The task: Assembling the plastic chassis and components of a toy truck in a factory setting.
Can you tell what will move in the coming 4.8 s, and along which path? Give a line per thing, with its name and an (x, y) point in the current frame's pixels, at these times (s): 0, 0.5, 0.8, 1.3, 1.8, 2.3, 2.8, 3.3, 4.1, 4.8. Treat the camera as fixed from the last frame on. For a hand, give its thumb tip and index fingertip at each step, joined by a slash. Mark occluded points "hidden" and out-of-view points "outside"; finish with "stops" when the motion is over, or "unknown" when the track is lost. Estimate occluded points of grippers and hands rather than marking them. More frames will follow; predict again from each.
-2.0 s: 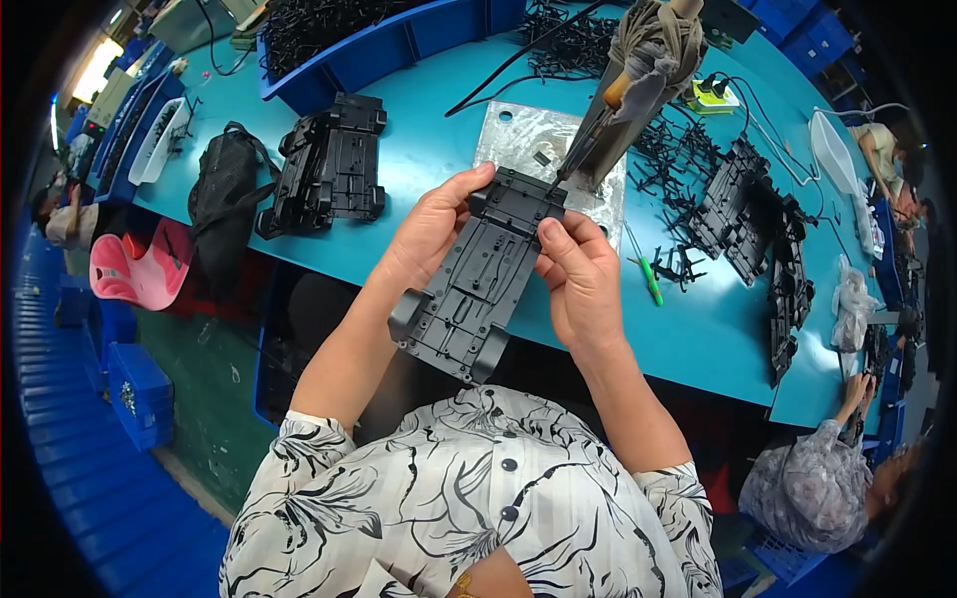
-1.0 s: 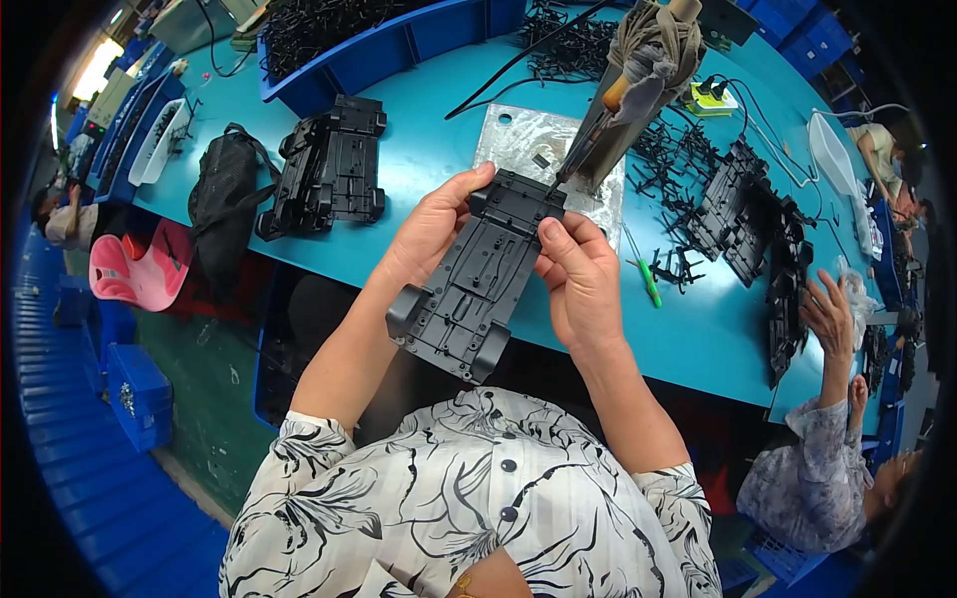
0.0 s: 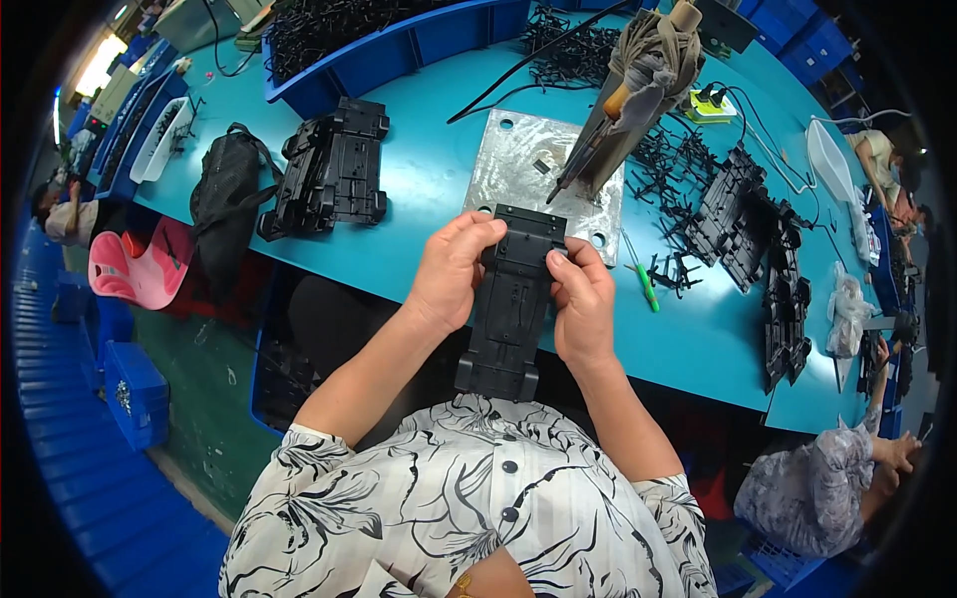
black toy truck chassis: (511, 303) (516, 341) (474, 341) (405, 185) (396, 167) (391, 162) (382, 219) (294, 274) hidden hidden
stack of black toy truck chassis: (327, 172) (327, 172) (327, 172) (332, 172) (351, 180) (374, 144) (385, 184) (322, 252) (260, 377) hidden
left hand: (497, 223)/(500, 227) (513, 266)/(508, 276) (451, 266)/(452, 277) (304, 175)/(292, 175) (332, 172)/(316, 172) (321, 151)/(331, 143) (289, 252)/(320, 204) (254, 345)/(271, 292) (251, 375)/(255, 367) (369, 335)/(368, 336)
right hand: (552, 256)/(548, 242) (555, 276)/(556, 286) (499, 292)/(497, 276) (403, 147)/(403, 157) (377, 138)/(385, 138) (407, 121)/(398, 124) (404, 159)/(402, 129) (342, 285)/(330, 232) (370, 243)/(366, 218) (358, 257)/(363, 231)

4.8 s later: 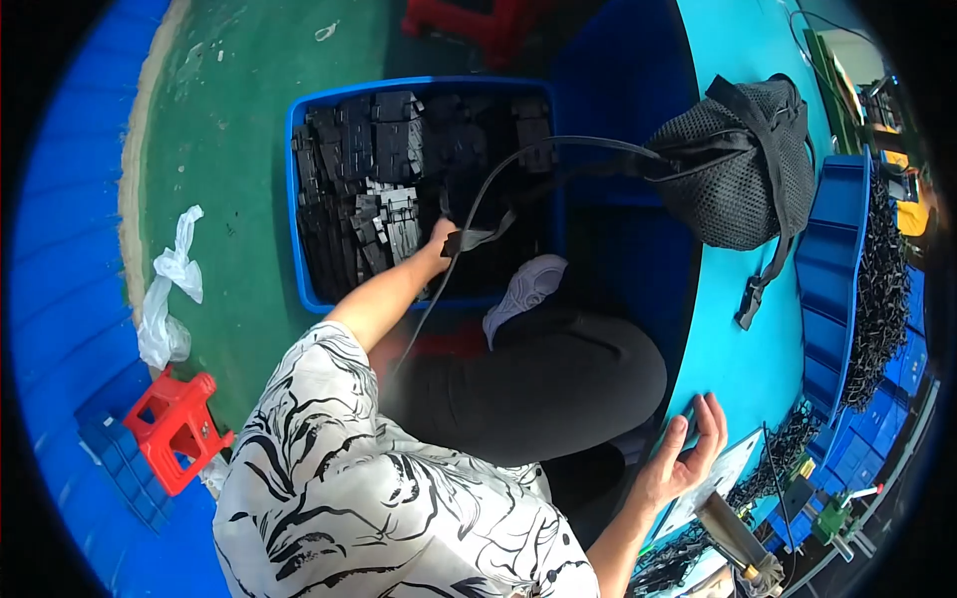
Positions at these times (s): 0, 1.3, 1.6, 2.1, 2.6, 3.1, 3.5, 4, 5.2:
black toy truck chassis: hidden hidden hidden hidden hidden hidden hidden outside (610, 538)
left hand: (482, 239)/(474, 229) (436, 242)/(413, 211) (467, 276)/(457, 256) (479, 283)/(469, 270) (494, 267)/(477, 255) (491, 262)/(476, 256) (462, 240)/(466, 243) (407, 80)/(404, 85) (584, 548)/(591, 531)
right hand: (682, 417)/(701, 401) (686, 417)/(702, 399) (684, 416)/(701, 400) (684, 415)/(702, 400) (680, 414)/(700, 401) (680, 413)/(699, 400) (652, 420)/(680, 420) (606, 596)/outside (630, 565)/(639, 567)

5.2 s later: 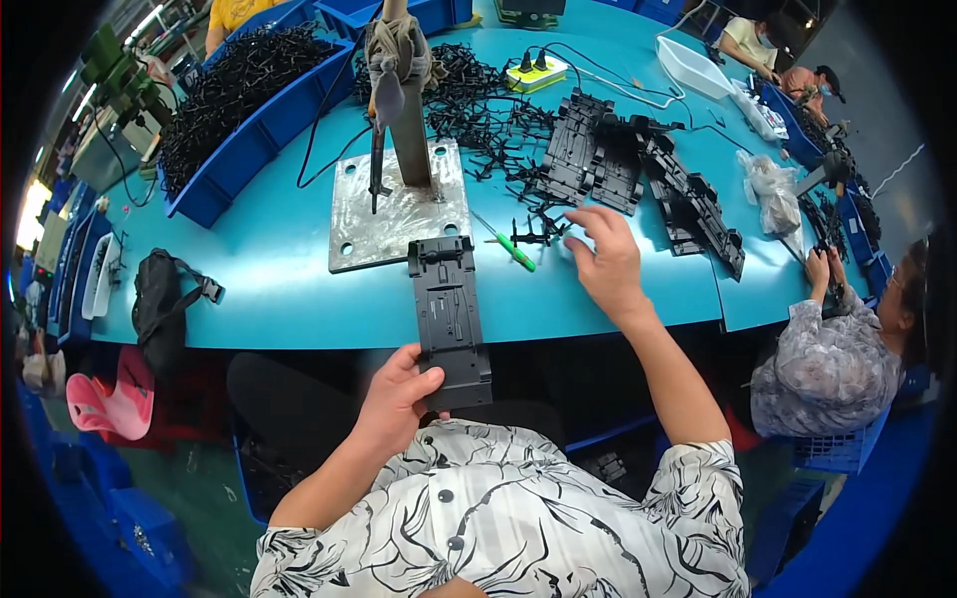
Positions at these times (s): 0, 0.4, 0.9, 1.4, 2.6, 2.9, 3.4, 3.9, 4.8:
black toy truck chassis: (450, 321) (451, 324) (451, 326) (462, 327) (472, 338) (469, 341) stops
small black plastic axle piece: (550, 229) (572, 229) (585, 244) (591, 284) (494, 387) (492, 393) (489, 395) stops
left hand: (440, 367)/(444, 349) (431, 359)/(444, 350) (431, 359)/(445, 351) (450, 364)/(459, 357) (475, 377)/(473, 374) (473, 382)/(471, 377) (471, 387)/(470, 382) (477, 398)/(474, 392) (472, 402)/(466, 396)
right hand: (567, 239)/(567, 223) (598, 226)/(594, 228) (625, 248)/(609, 228) (597, 312)/(593, 264) (511, 371)/(517, 371) (508, 375)/(514, 379) (505, 378)/(513, 382) (503, 383)/(514, 389) (494, 383)/(504, 387)

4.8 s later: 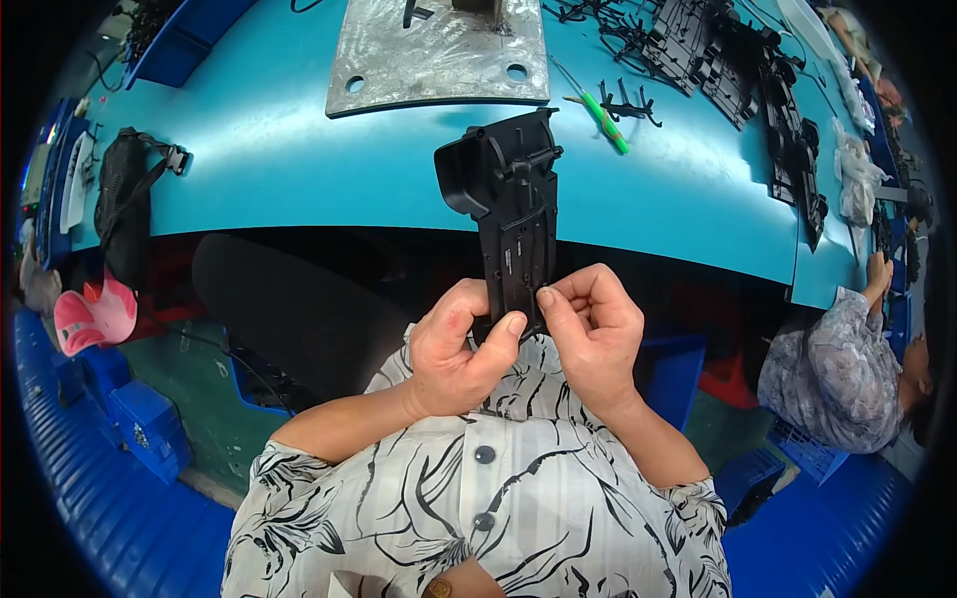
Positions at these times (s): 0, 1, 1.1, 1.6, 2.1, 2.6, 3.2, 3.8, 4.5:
black toy truck chassis: (513, 232) (511, 234) (510, 234) (497, 216) (618, 217) (557, 183) (504, 130) (468, 71) (469, 63)
small black plastic axle piece: (531, 317) (508, 317) (508, 318) (500, 303) hidden hidden hidden hidden hidden
left hand: (515, 318)/(510, 311) (503, 278)/(516, 266) (503, 278)/(516, 265) (500, 270)/(508, 256) (557, 303)/(566, 235) (454, 191)/(472, 177) (385, 113)/(436, 131) (361, 49)/(407, 65) (359, 23)/(412, 34)
right hand: (545, 293)/(557, 302) (519, 306)/(529, 293) (519, 306)/(529, 294) (529, 291)/(550, 261) (577, 268)/(568, 232) (578, 195)/(555, 167) (492, 154)/(467, 142) (449, 94)/(428, 84) (440, 102)/(440, 69)

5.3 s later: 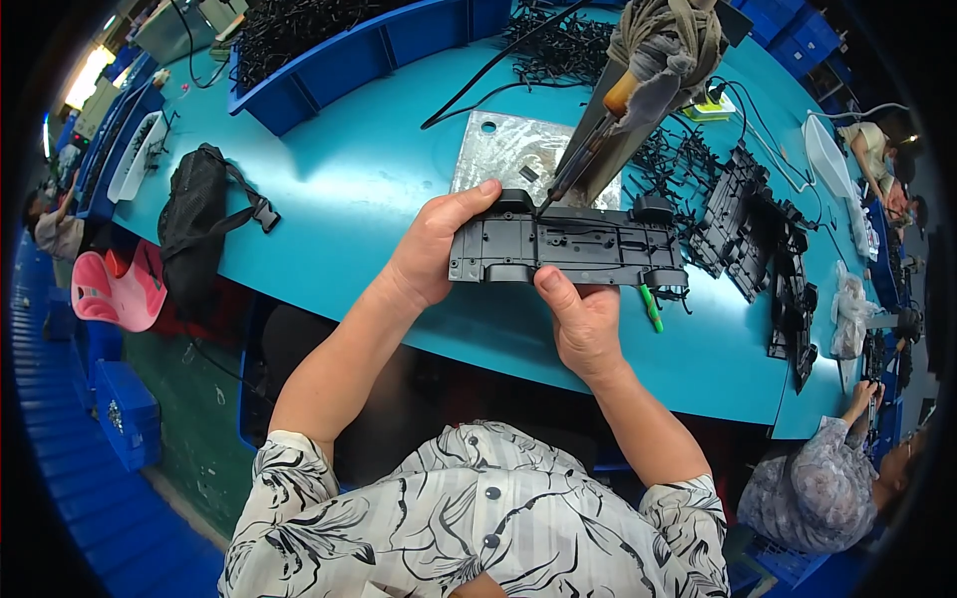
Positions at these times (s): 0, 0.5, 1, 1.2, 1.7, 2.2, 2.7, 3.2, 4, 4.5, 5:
black toy truck chassis: (565, 245) (564, 246) (564, 245) (564, 246) (563, 238) (558, 227) stops
left hand: (490, 178)/(523, 196) (492, 175)/(525, 193) (490, 177)/(521, 195) (490, 176)/(521, 194) (485, 178)/(517, 195) (481, 171)/(513, 191) (483, 162)/(513, 185) stops
right hand: (538, 277)/(542, 242) (535, 282)/(542, 247) (534, 286)/(545, 242) (534, 285)/(547, 240) (553, 265)/(544, 234) (547, 250)/(536, 229) (544, 245)/(533, 226) (541, 243)/(530, 223) (541, 243)/(534, 221) (538, 241)/(534, 219) (567, 236)/(534, 224)

